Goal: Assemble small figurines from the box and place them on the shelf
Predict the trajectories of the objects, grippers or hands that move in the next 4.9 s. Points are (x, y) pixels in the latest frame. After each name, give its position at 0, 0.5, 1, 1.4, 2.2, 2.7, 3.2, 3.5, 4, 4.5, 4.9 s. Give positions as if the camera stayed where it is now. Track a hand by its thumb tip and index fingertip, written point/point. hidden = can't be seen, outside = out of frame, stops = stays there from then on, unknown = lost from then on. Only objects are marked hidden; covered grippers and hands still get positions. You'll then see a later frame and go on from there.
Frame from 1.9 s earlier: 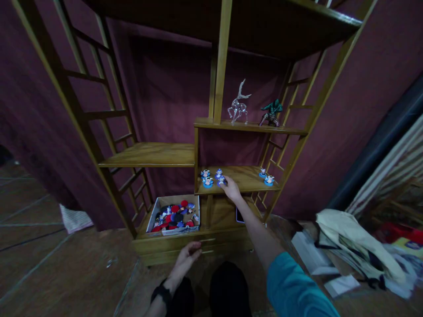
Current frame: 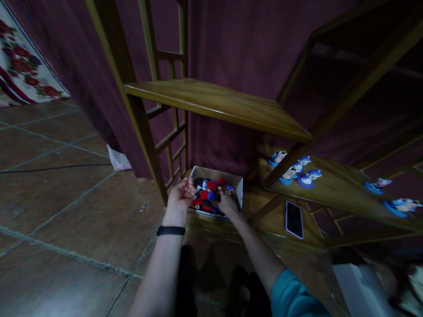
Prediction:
purple and white figurine: hidden hidden hidden hidden hidden hidden hidden hidden (219, 191) (223, 192) (235, 198)
red round base: hidden hidden hidden hidden hidden hidden hidden hidden hidden (214, 191) (226, 197)
left hand: (187, 182)/(186, 179) (186, 182)/(185, 179) (185, 182)/(183, 178) (185, 181)/(183, 177) (182, 181)/(180, 177) (182, 180)/(180, 176) (184, 181)/(183, 176) (185, 181)/(183, 176) (184, 181)/(182, 176) (191, 182)/(190, 178) (225, 196)/(223, 191)
right hand: (215, 202)/(217, 193) (219, 201)/(217, 192) (233, 189)/(229, 187) (222, 192)/(218, 186) (220, 190)/(215, 187) (205, 187)/(204, 182) (223, 187)/(223, 188) (214, 202)/(213, 194) (215, 193)/(213, 189) (216, 192)/(217, 192) (227, 198)/(228, 197)

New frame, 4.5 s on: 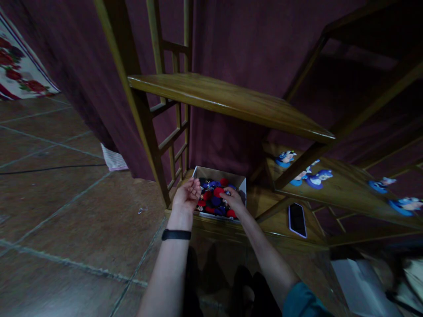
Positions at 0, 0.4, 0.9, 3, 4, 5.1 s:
purple and white figurine: (227, 193) (241, 200) (242, 196) hidden (237, 192) (247, 194)
red round base: (218, 192) (232, 198) (230, 195) (235, 201) (236, 200) (203, 185)
left hand: (195, 184)/(194, 179) (231, 198)/(228, 193) (229, 197)/(225, 192) (238, 197)/(234, 197) (234, 197)/(231, 196) (209, 191)/(206, 183)
right hand: (220, 193)/(221, 193) (233, 200)/(233, 199) (244, 198)/(245, 192) unknown

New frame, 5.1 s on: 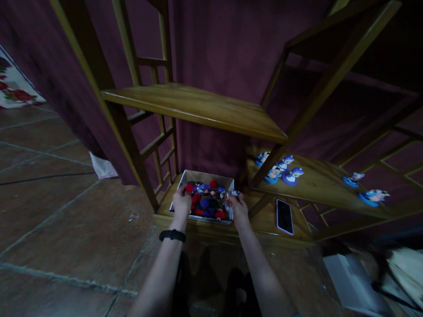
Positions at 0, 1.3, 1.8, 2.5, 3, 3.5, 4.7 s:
purple and white figurine: (232, 195) (215, 197) (230, 198) (228, 195) stops
purple round base: (204, 203) (207, 199) (211, 193) (219, 196) (219, 195) (221, 197) (222, 200)
left hand: (195, 194)/(193, 186) (206, 195)/(204, 194) (215, 201)/(213, 189) (220, 205)/(223, 193) (223, 201)/(220, 196) stops
right hand: (231, 195)/(231, 193) (212, 200)/(211, 195) (228, 196)/(226, 195) (225, 198)/(227, 192) stops

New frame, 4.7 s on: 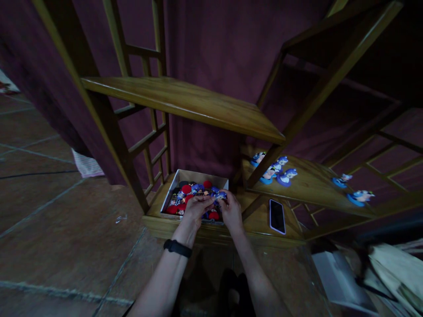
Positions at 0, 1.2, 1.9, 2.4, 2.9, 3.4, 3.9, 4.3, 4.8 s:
left hand: (217, 199)/(213, 199) (218, 200)/(214, 195) (218, 200)/(214, 197) (218, 200)/(213, 196) (215, 201)/(212, 197) (218, 202)/(217, 191) (219, 200)/(219, 192) (219, 199)/(220, 195) (220, 199)/(220, 196)
right hand: (221, 200)/(220, 192) (222, 201)/(221, 195) (218, 202)/(218, 196) (217, 202)/(217, 198) (220, 200)/(219, 194) (224, 201)/(223, 195) (228, 200)/(229, 197) (226, 201)/(226, 195) (225, 202)/(223, 196)

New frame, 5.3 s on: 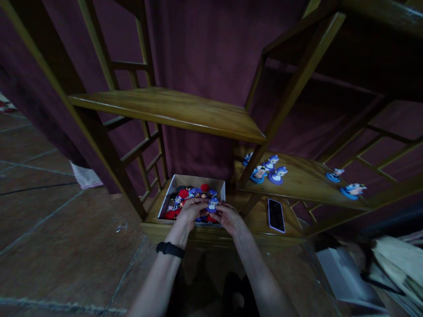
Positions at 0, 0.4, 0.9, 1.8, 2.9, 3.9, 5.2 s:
purple and white figurine: (213, 205) (214, 200) (214, 199) (213, 198) (217, 202) (216, 197) (237, 223)
purple round base: (212, 211) (212, 207) (213, 206) (212, 206) (212, 200) (215, 204) (234, 232)
left hand: (212, 204)/(210, 201) (212, 203)/(209, 198) (213, 205)/(207, 200) (214, 206)/(208, 202) (216, 205)/(211, 198) (217, 209)/(214, 202) (242, 240)/(232, 225)
right hand: (215, 207)/(216, 204) (215, 205)/(218, 203) (214, 206)/(216, 202) (214, 206)/(216, 202) (218, 206)/(216, 199) (218, 208)/(218, 201) (249, 234)/(242, 226)

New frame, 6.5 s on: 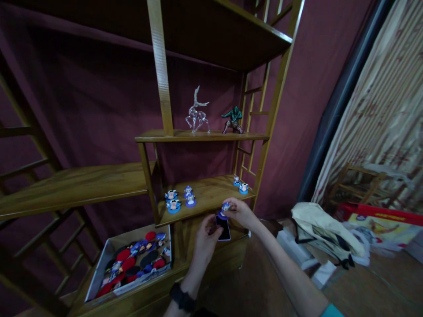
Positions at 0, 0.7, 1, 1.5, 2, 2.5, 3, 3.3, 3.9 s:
purple and white figurine: (225, 207) (225, 177) (227, 181) (225, 181) (226, 184) stops
purple round base: (223, 215) (224, 183) (226, 185) stops
left hand: (222, 230)/(217, 218) (201, 256)/(203, 251) (198, 259)/(199, 256) (193, 261)/(196, 257) (178, 254)/(180, 253) (105, 263)/(101, 259) (84, 272)/(77, 269) (82, 272)/(77, 268) (115, 256)/(112, 252)
right hand: (223, 214)/(223, 205) (225, 182)/(224, 177) (225, 186)/(224, 181) (223, 187)/(222, 182) (217, 197)/(217, 193) (152, 265)/(149, 266) (143, 247)/(138, 246) (134, 253)/(132, 248) (138, 247)/(138, 249)

